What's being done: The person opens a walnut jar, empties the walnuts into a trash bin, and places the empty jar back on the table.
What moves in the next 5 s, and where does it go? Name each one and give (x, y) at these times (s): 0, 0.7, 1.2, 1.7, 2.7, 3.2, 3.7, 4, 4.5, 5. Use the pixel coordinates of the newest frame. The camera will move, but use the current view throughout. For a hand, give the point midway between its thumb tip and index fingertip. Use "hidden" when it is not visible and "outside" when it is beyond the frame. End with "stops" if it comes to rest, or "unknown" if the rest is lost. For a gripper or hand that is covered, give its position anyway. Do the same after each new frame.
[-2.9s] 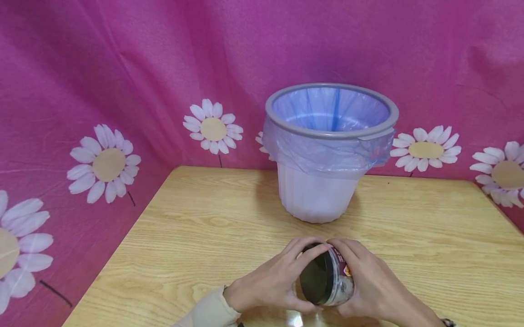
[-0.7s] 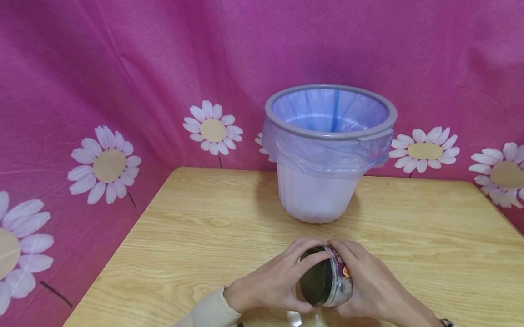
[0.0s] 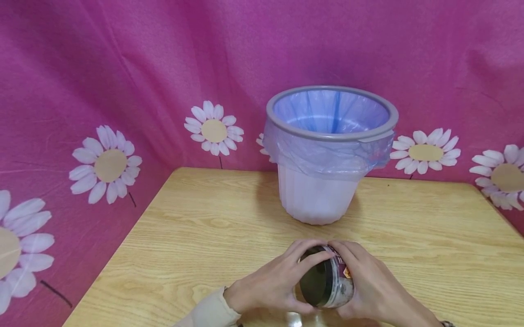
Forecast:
clear plastic walnut jar: (337, 278) (337, 278) (338, 277) (337, 275) (332, 268) (333, 264) (344, 268) (340, 268) (337, 270) (332, 269)
round black jar lid: (315, 276) (315, 276) (313, 275) (311, 274) (294, 265) (282, 275) (281, 286) stops
left hand: (327, 276) (327, 276) (326, 274) (325, 272) (307, 266) (294, 272) (292, 283) stops
right hand: (331, 270) (330, 269) (331, 269) (331, 268) (331, 263) (337, 261) (346, 264) (343, 266) (340, 267) (334, 264)

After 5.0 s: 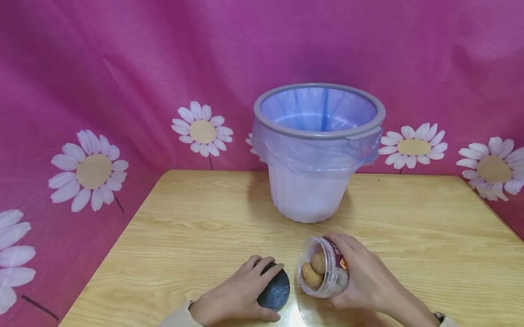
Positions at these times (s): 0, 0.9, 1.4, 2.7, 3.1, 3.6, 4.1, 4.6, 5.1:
clear plastic walnut jar: (324, 267) (328, 272) (333, 270) (334, 271) (334, 271) (333, 273) (332, 273) (337, 264) (360, 232)
left hand: (286, 284) (276, 255) (254, 170) (256, 132) (266, 124) (264, 126) (264, 113) stops
right hand: (326, 263) (332, 267) (336, 265) (335, 267) (337, 267) (337, 268) (336, 269) (340, 260) (361, 233)

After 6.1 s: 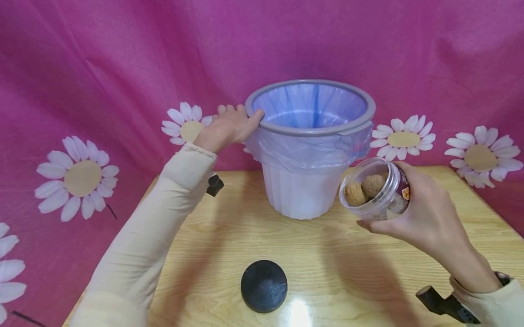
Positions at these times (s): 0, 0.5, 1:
clear plastic walnut jar: (375, 190) (383, 166) (400, 145)
right hand: (371, 196) (379, 171) (397, 156)

